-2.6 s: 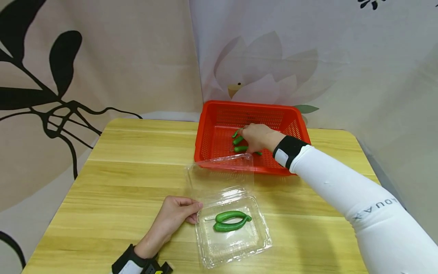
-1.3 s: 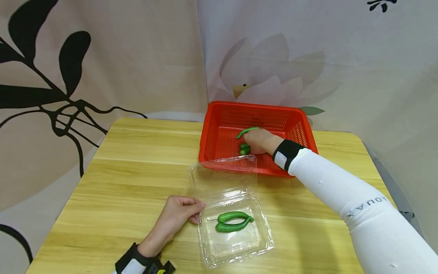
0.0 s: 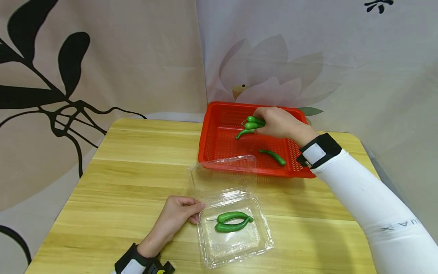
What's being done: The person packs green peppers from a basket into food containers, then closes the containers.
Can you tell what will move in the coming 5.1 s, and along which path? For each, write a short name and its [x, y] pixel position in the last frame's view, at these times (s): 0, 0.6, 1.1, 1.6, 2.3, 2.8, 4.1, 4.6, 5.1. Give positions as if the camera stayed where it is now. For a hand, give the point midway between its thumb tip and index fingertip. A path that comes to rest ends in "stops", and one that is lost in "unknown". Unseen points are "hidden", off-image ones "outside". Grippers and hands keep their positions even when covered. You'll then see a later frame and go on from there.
pair of green peppers: [255, 123] [263, 120] [266, 123] [266, 130] [257, 159] [246, 188] [233, 237] [234, 242] [238, 241]
right hand: [252, 128] [259, 125] [260, 128] [262, 133] [251, 160] [239, 189] [232, 239] [233, 240] [233, 230]

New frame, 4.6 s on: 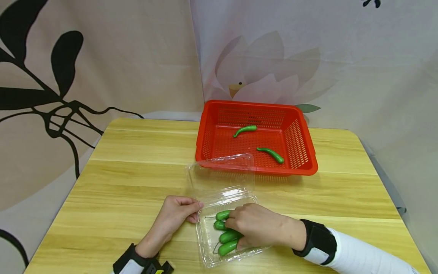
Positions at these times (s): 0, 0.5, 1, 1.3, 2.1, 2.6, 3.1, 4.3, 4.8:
right hand: [231, 239] [230, 229] [238, 196] [250, 168] [263, 141] [270, 147] [268, 154] [266, 153] [267, 150]

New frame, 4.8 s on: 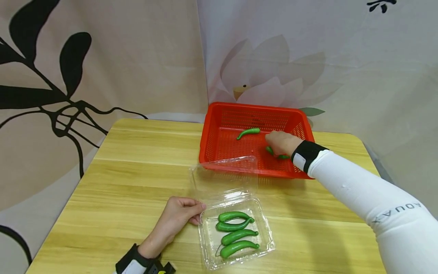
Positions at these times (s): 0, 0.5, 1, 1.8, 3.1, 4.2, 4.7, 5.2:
green pepper: [276, 154] [269, 150] [266, 140] [269, 129] [265, 160] [237, 215] [234, 235] [233, 240]
right hand: [270, 153] [267, 150] [267, 144] [270, 133] [262, 166] [237, 217] [238, 237] [238, 240]

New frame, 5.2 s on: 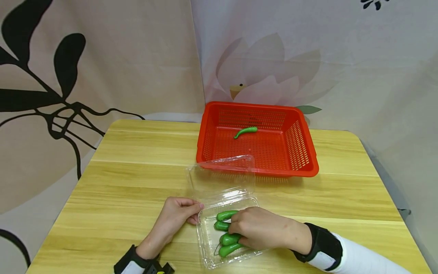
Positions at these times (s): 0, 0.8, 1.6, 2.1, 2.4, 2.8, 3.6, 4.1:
green pepper: [231, 239] [231, 236] [231, 231] [235, 229] stops
right hand: [236, 239] [235, 236] [234, 230] [230, 221] [236, 204] [245, 166] [240, 117] [240, 116]

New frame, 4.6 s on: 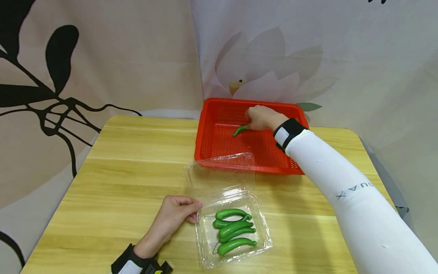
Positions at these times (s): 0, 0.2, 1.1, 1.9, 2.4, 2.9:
green pepper: [242, 129] [243, 128] [245, 132] [246, 140] [249, 127] hidden
right hand: [244, 127] [247, 130] [244, 131] [246, 142] [247, 132] unknown

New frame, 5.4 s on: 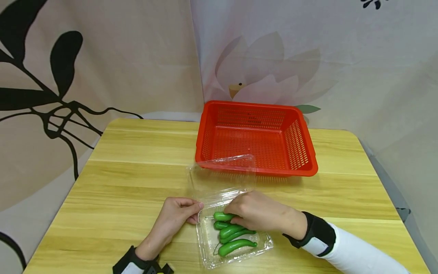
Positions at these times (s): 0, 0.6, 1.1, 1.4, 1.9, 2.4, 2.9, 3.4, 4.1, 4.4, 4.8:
green pepper: [227, 218] [228, 219] [233, 218] [245, 216] stops
clear plastic clamshell container: [229, 212] [229, 212] [229, 212] [230, 212] [231, 210] [235, 208] [238, 206] [240, 206] [243, 215] stops
left hand: [201, 206] [201, 206] [201, 207] [201, 206] [203, 202] [206, 198] [209, 195] [210, 192] stops
right hand: [226, 221] [228, 222] [229, 213] [233, 206] [246, 181] [260, 161] [267, 160] [271, 167] [280, 195] [281, 205] [280, 226]

